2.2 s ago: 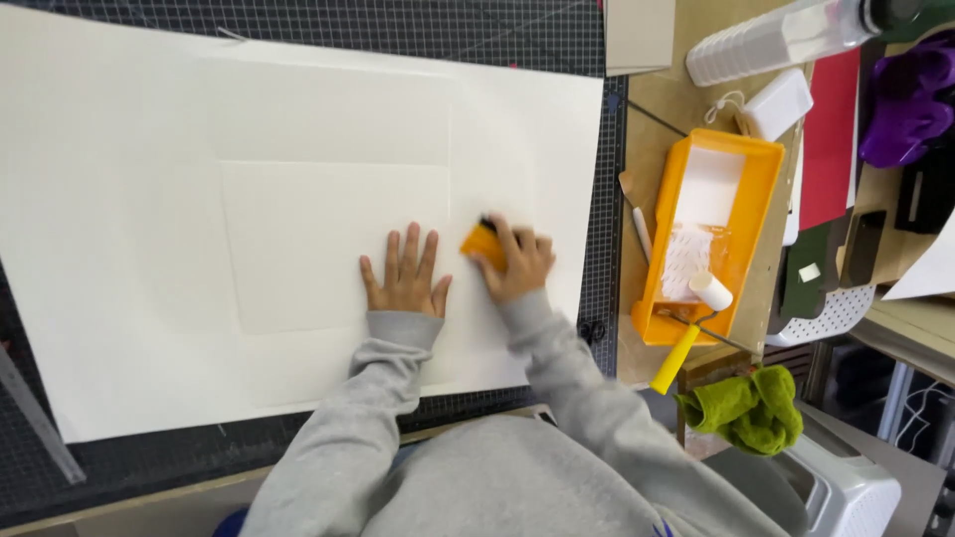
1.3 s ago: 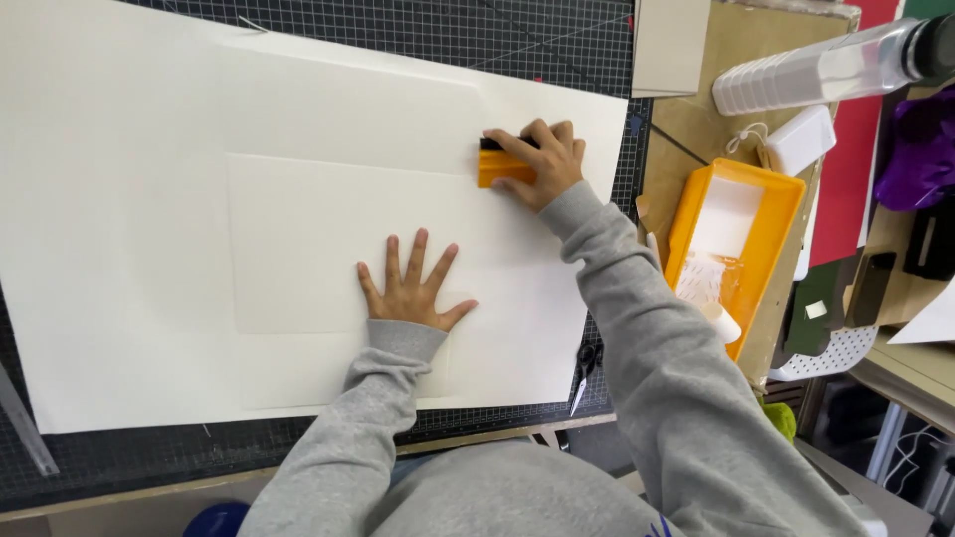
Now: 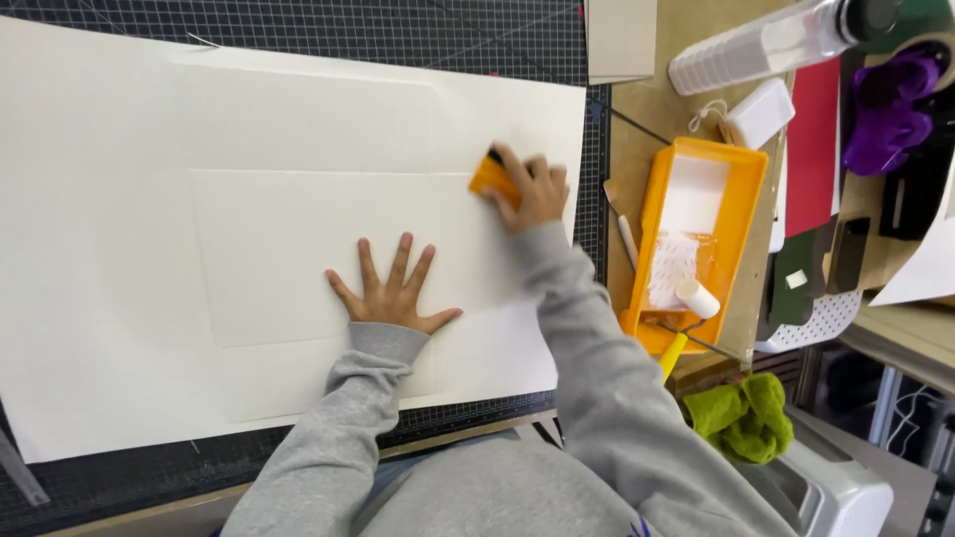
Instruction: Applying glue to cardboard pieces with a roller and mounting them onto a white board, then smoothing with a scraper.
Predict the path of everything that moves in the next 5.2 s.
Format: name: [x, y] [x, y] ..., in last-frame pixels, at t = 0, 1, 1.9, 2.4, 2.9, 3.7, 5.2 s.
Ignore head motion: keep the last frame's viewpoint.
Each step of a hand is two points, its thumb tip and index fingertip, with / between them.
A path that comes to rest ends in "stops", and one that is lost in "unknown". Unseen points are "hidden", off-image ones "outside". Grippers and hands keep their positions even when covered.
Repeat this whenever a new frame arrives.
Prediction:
orange scraper with black felt edge: [495, 178] [524, 339] [522, 319] [487, 165] [524, 268] [260, 288] [252, 285]
left hand: [457, 310]/[437, 248] [462, 313]/[436, 244] [448, 342]/[445, 270] [446, 341]/[421, 262] [358, 317]/[252, 275] [270, 340]/[197, 308] [252, 370]/[191, 317]
right hand: [484, 199]/[497, 155] [505, 339]/[546, 321] [524, 317]/[522, 309] [465, 179]/[495, 141] [489, 279]/[527, 236] [246, 288]/[244, 243] [244, 279]/[248, 238]

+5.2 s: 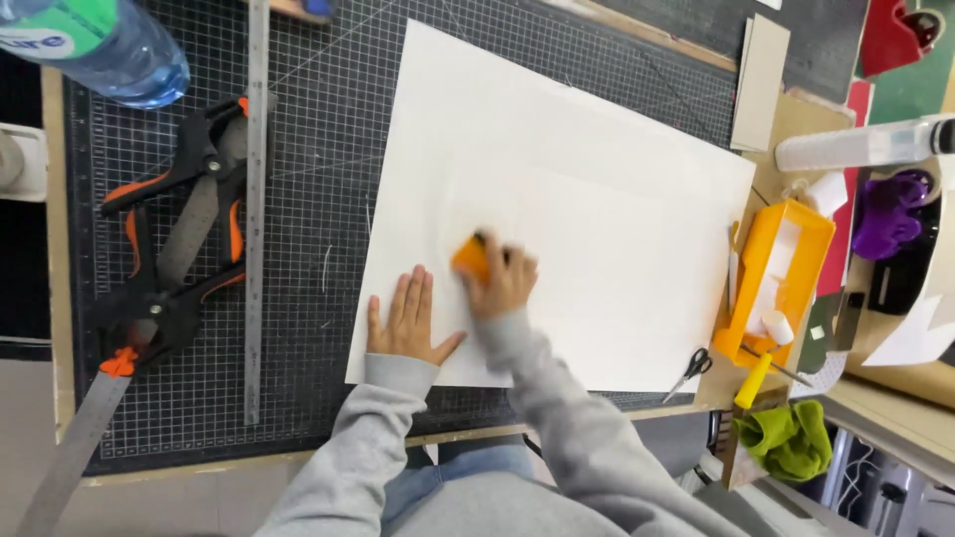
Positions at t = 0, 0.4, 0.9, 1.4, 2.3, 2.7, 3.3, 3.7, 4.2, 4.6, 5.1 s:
orange scraper with black felt edge: [475, 257] [451, 285] [471, 233] [521, 304] [458, 302] [474, 233] [545, 133] [543, 140] [541, 118] [526, 138] [450, 110]
left hand: [465, 331]/[429, 275] [463, 339]/[423, 276] [464, 343]/[418, 279] [471, 327]/[435, 273] [461, 319]/[413, 270] [487, 307]/[457, 262] [516, 245]/[480, 196] [520, 234]/[483, 187] stops
right hand: [463, 251]/[489, 216] [440, 280]/[453, 243] [453, 250]/[474, 214] [506, 312]/[514, 288] [442, 303]/[443, 286] [456, 246]/[475, 204] [528, 155]/[529, 104] [528, 160]/[526, 114] [521, 141]/[526, 86] [515, 156]/[523, 107] [438, 140]/[437, 81]

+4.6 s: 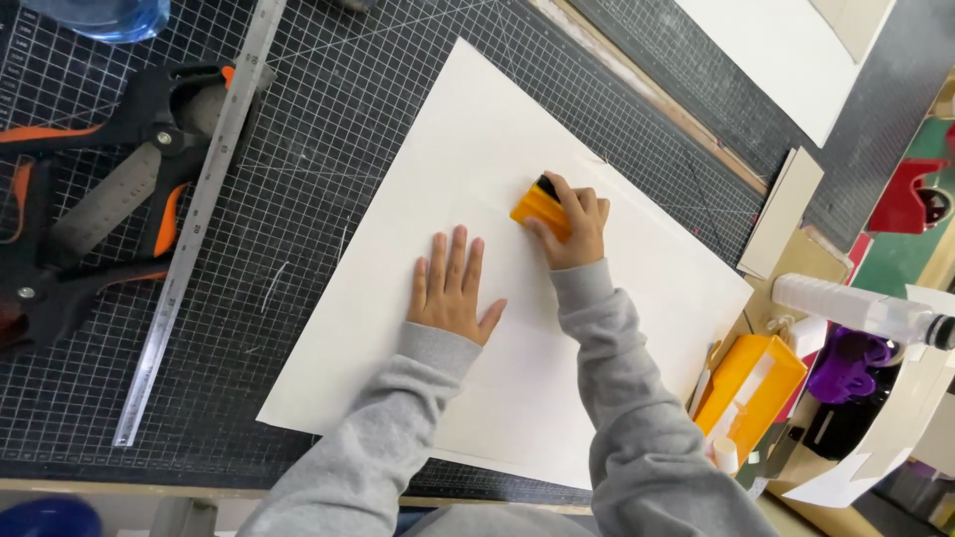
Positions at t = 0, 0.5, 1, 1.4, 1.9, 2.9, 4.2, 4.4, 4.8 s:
orange scraper with black felt edge: [540, 206] [469, 154] [445, 184] [397, 279] [489, 183] [416, 362] [488, 378] [611, 371] [496, 365]
left hand: [505, 302]/[480, 243] [501, 303]/[479, 246] [509, 298]/[492, 250] [511, 295]/[490, 271] [480, 333]/[464, 288] [400, 391]/[369, 338] [483, 326]/[489, 280] [470, 320]/[480, 280] [455, 330]/[465, 285]
right hand: [522, 220]/[547, 174] [446, 181]/[465, 119] [443, 218]/[414, 179] [395, 303]/[374, 273] [451, 207]/[477, 160] [396, 365]/[425, 331] [494, 374]/[518, 356] [578, 361]/[617, 365] [487, 353]/[513, 330]

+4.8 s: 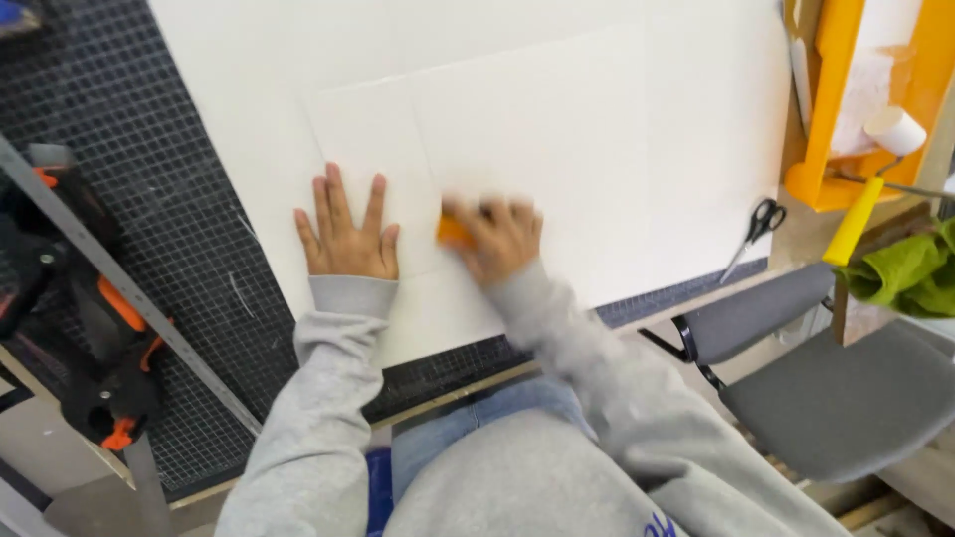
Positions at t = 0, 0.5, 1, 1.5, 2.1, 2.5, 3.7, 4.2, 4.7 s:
orange scraper with black felt edge: [457, 227] [432, 167] [415, 94] [548, 88] [568, 111] [543, 158] [633, 216] [709, 275] [735, 277]
large white board with mounted cardboard pieces: [492, 142] [492, 142] [492, 142] [492, 142] [492, 142] [492, 142] [492, 142] [512, 151] [511, 166]
left hand: [397, 222]/[377, 174] [381, 219]/[334, 175] [371, 220]/[334, 175] [369, 218]/[336, 173] [379, 224]/[343, 179] [384, 221]/[357, 178] [364, 80]/outside [396, 49]/[350, 3] [396, 88]/[345, 25]
right hand: [440, 222]/[449, 182] [419, 186]/[430, 141] [396, 126]/[415, 70] [516, 111]/[559, 57] [540, 123]/[583, 71] [524, 172]/[558, 123] [630, 228]/[649, 200] [692, 274]/[733, 262] [726, 269]/[756, 248]

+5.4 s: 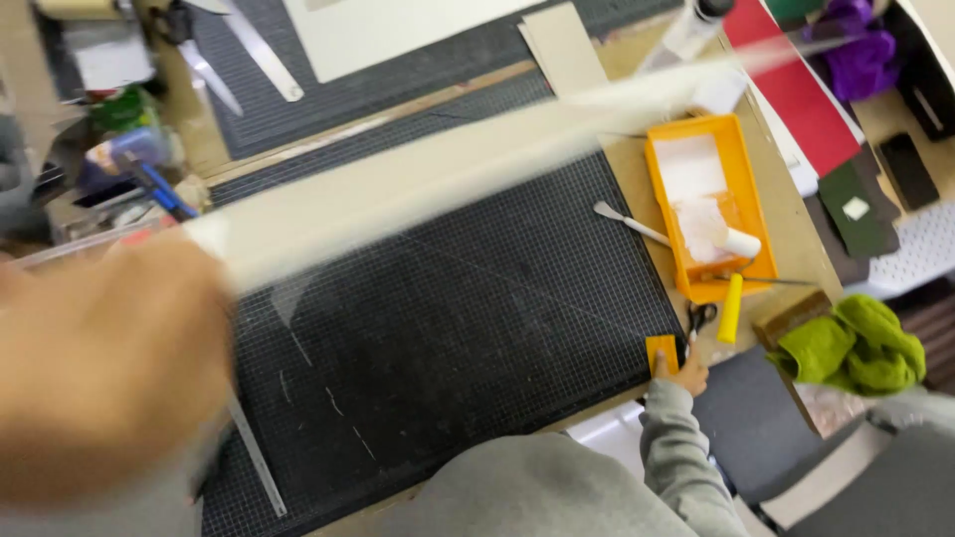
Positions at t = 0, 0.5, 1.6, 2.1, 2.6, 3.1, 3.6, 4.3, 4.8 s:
orange scraper with black felt edge: [664, 354] [671, 348] [683, 343] [655, 315] [655, 315] [655, 315] [655, 315] [655, 315] [665, 330]
large white board with mounted cardboard pieces: [477, 164] [417, 287] [426, 281] stops
left hand: [167, 258]/[206, 299] [399, 451]/[393, 449] [395, 367]/[359, 337] [397, 367]/[361, 337] [396, 366]/[362, 338] [395, 369]/[362, 342] [395, 369]/[363, 342] [388, 326]/[361, 296] [477, 319]/[451, 277]
right hand: [657, 350]/[693, 335] [674, 341]/[699, 331] [684, 344]/[710, 338] [657, 333]/[663, 321] unknown

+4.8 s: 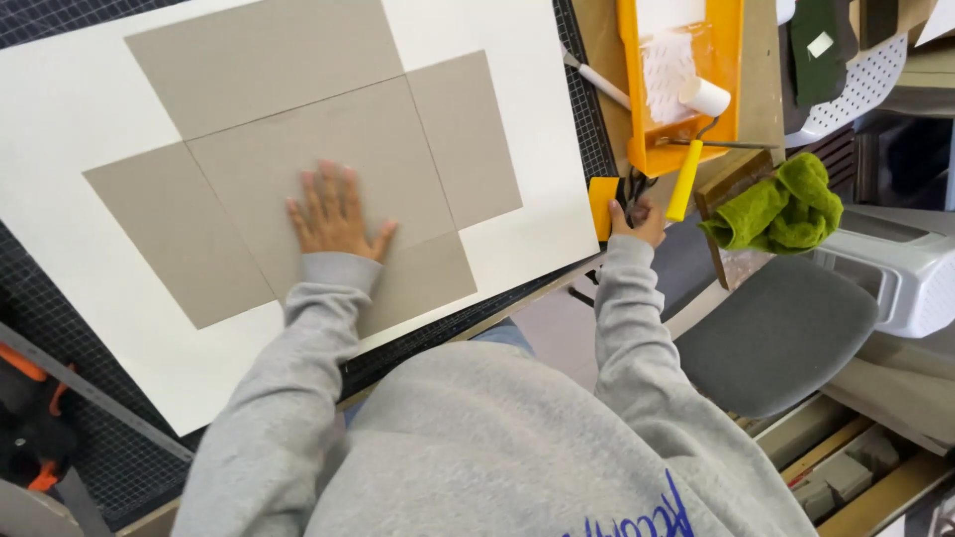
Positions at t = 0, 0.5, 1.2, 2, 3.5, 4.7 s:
orange scraper with black felt edge: [606, 207] [618, 209] [630, 263] [874, 270] [214, 242] [336, 235]
large white board with mounted cardboard pieces: [310, 186] [310, 186] [361, 214] [289, 257] [295, 159] [295, 159]
left hand: [395, 225]/[351, 171] [303, 138]/[245, 59] [244, 101]/[204, 60] [361, 427]/[380, 420] [307, 335]/[199, 345] [342, 309]/[228, 281]
right hand: [608, 201]/[639, 201] [606, 213]/[644, 206] [628, 264]/[633, 253] [901, 232]/[893, 229] [239, 250]/[213, 234] [343, 227]/[327, 190]

